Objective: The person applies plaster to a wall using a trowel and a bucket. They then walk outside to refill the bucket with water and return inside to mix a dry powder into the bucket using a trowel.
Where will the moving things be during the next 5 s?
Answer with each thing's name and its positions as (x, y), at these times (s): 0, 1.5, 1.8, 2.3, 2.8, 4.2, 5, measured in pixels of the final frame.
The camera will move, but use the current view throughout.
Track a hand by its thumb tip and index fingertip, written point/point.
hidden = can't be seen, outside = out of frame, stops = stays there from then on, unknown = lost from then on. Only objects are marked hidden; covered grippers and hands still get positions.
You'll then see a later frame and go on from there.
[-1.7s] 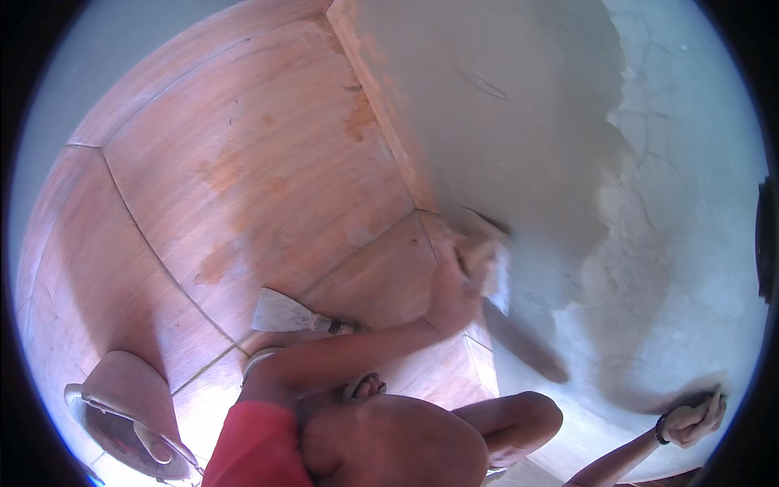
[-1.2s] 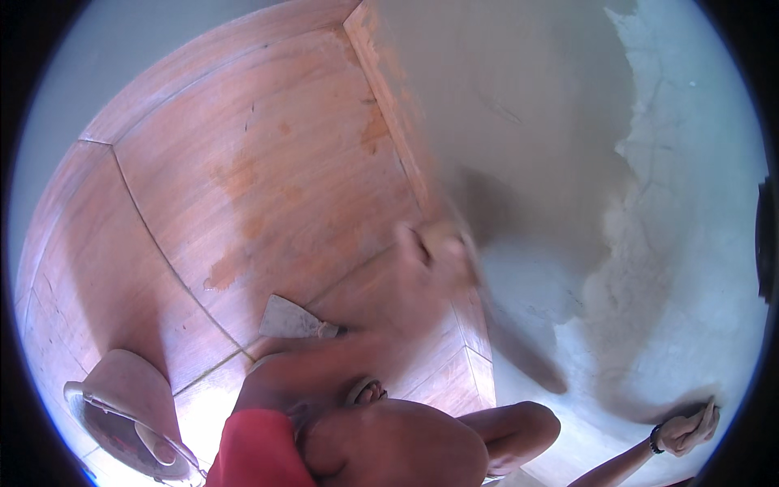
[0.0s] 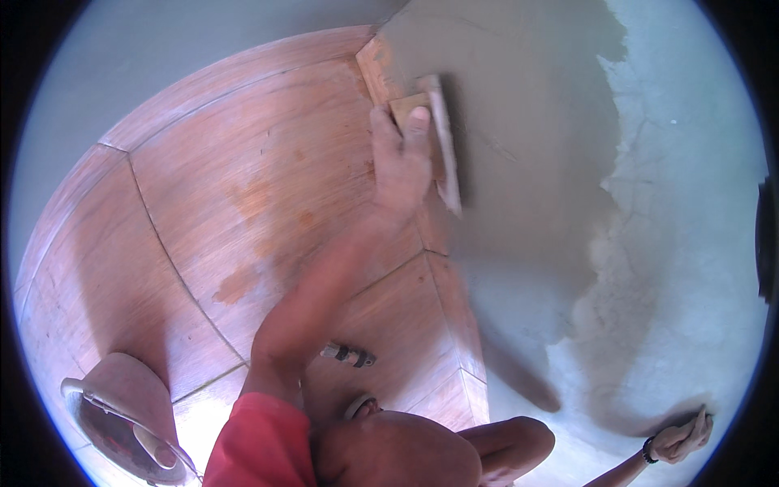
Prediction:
rectangular wooden plastering float: (436, 138) outside hidden (125, 483) outside (152, 454) (143, 464)
pointed trowel with wooden handle: (146, 441) (146, 441) (146, 441) (146, 441) (146, 423) (103, 469) (148, 439)
left hand: (419, 113)/(404, 109) outside unknown
right hand: (701, 420)/(706, 410) (314, 311)/(302, 288) (301, 289)/(291, 266) (285, 277)/(264, 248) (145, 405)/(119, 396) outside/(137, 459) (203, 438)/(174, 440)

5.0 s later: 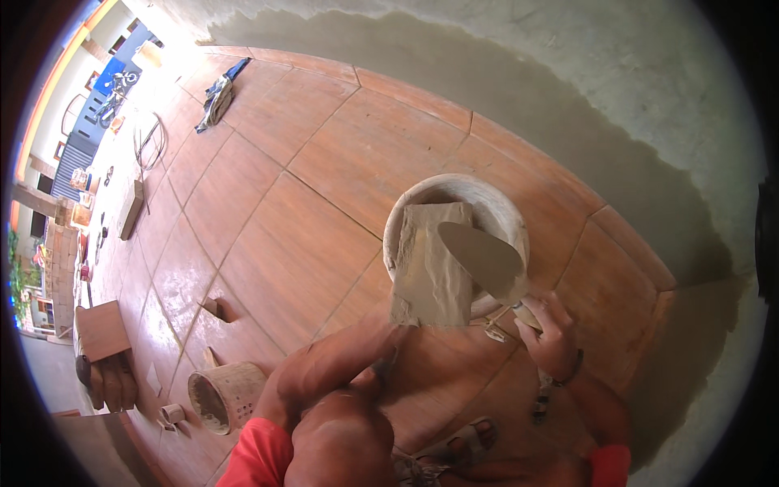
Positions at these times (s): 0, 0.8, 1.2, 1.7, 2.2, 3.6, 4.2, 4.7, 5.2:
rectangular wooden plastering float: (433, 265) (413, 232) (425, 256) (424, 312) (404, 315) (418, 256) (438, 283) (436, 282) (441, 303)
pointed trowel with wooden handle: (499, 276) (474, 345) (471, 335) (472, 304) (493, 244) (546, 281) (513, 249) (475, 343) (510, 250)
left hand: (430, 248)/(451, 242) (398, 217)/(406, 210) (435, 264)/(424, 243) (433, 309)/(432, 288) (399, 303)/(412, 295) (421, 237)/(437, 230) (436, 266)/(452, 260) (434, 263)/(450, 261) (434, 279)/(453, 280)
right hand: (526, 321)/(530, 299) (502, 381)/(507, 364) (506, 362)/(510, 351) (507, 325)/(508, 309) (513, 302)/(514, 279) (570, 344)/(559, 331) (531, 292)/(535, 269) (519, 361)/(523, 346) (521, 286)/(523, 262)

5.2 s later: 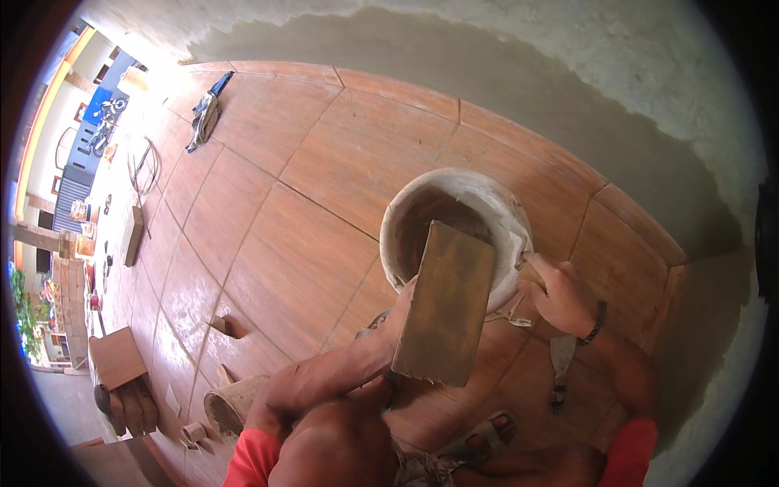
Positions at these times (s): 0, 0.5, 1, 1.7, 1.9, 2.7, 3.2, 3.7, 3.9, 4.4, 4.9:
rectangular wooden plastering float: (444, 303) (421, 300) (404, 263) (410, 280) (410, 274) (426, 295) (417, 300) (409, 307) (402, 295) (405, 284) (389, 254)
pointed trowel with wooden handle: (511, 242) (486, 283) (554, 286) (504, 230) (497, 327) (506, 238) (512, 243) (481, 281) (498, 301) (483, 298) (504, 243)
left hand: (436, 280)/(455, 278) (427, 273)/(445, 267) (398, 246)/(413, 236) (406, 266)/(418, 255) (407, 265)/(420, 254) (410, 274)/(427, 267) (408, 279)/(426, 271) (419, 281)/(435, 271) (406, 271)/(422, 258) (400, 269)/(414, 253) (365, 262)/(373, 238)
right hand: (527, 279)/(527, 253) (544, 295)/(525, 320) (561, 340)/(558, 318) (528, 303)/(530, 271) (534, 353)/(537, 330) (517, 285)/(518, 258) (524, 289)/(529, 264) (539, 300)/(514, 320) (561, 315)/(538, 330) (520, 334)/(521, 313) (518, 289)/(522, 271)

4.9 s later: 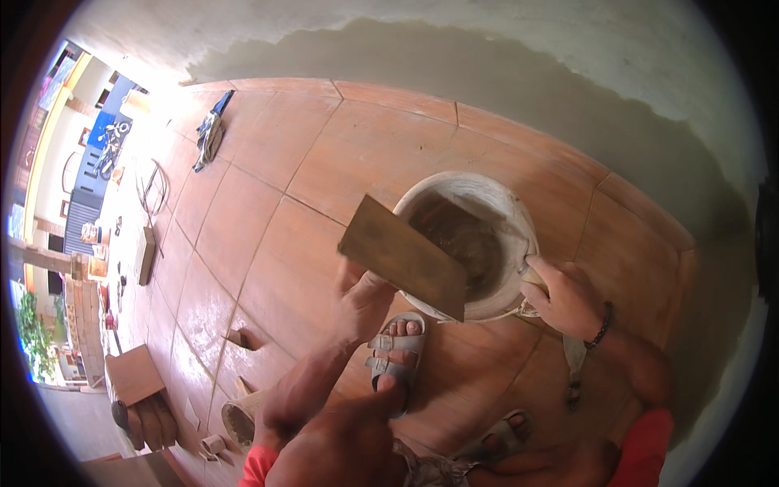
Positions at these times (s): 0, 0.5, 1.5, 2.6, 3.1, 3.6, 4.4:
rectangular wooden plastering float: (403, 257) (413, 255) (412, 258) (397, 254) (418, 258) (413, 259) (429, 279)
pointed trowel with wooden handle: (514, 241) (524, 223) (509, 248) (533, 235) (469, 294) (513, 274) (479, 335)
left hand: (380, 265)/(388, 242) (407, 299)/(378, 249) (407, 304)/(373, 260) (357, 279)/(365, 253) (429, 317)/(412, 277) (421, 287)/(385, 256) (420, 270)/(433, 251)
right hand: (529, 285)/(533, 268) (525, 307)/(535, 272) (513, 307)/(524, 290) (541, 302)/(547, 281) (497, 339)/(500, 315) (520, 341)/(524, 309) (518, 342)/(525, 336)

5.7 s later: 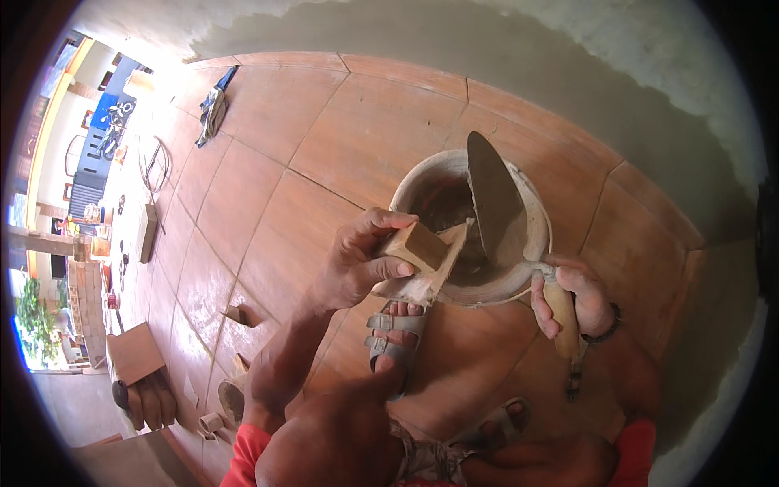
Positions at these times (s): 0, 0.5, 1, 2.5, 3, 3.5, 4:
rectangular wooden plastering float: (428, 259) (440, 256) (436, 243) (401, 240) (434, 278) (465, 309) (468, 313)
pointed trowel with wooden handle: (512, 231) (532, 228) (555, 224) (534, 281) (526, 269) (521, 228) (537, 261)
left hand: (408, 271)/(412, 224) (423, 271)/(423, 227) (431, 267)/(449, 239) (423, 297)/(447, 279) (435, 362)/(470, 340) (466, 378)/(488, 370) (462, 372)/(472, 370)
right hand: (564, 272)/(542, 290) (582, 273)/(557, 291) (597, 271)/(571, 284) (578, 298)/(576, 287) (570, 272)/(579, 269) (571, 246)/(571, 237) (590, 250)/(588, 242)

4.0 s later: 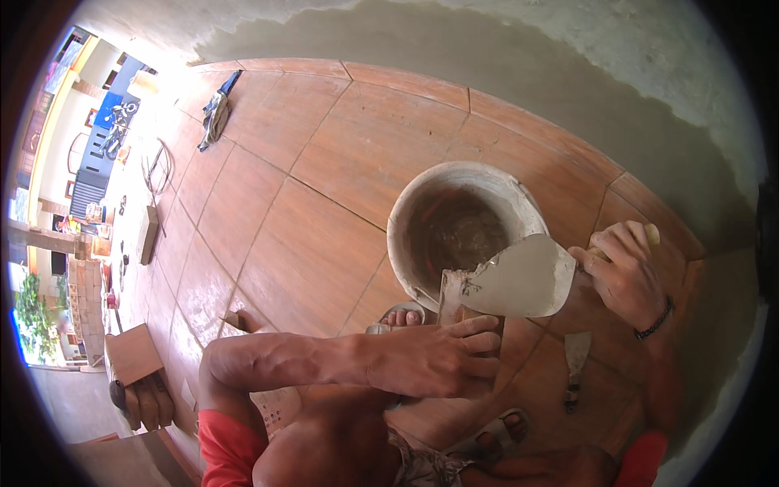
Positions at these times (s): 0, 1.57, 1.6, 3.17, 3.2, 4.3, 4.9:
rectangular wooden plastering float: (465, 326) (438, 180) (438, 180) (428, 264) (429, 264) (423, 279) (416, 288)
pointed trowel with wooden handle: (536, 275) (519, 279) (518, 282) (503, 234) (504, 237) (517, 239) (505, 246)
left hand: (458, 385)/(468, 383) (424, 152)/(410, 129) (424, 151)/(410, 129) (425, 257)/(447, 234) (429, 258)/(449, 235) (426, 273)/(436, 255) (429, 274)/(442, 258)
right hand: (589, 264)/(587, 257) (566, 305)/(568, 304) (565, 308)/(567, 307) (553, 269)/(539, 292) (551, 271)/(538, 295) (540, 312)/(545, 297) (557, 284)/(541, 308)

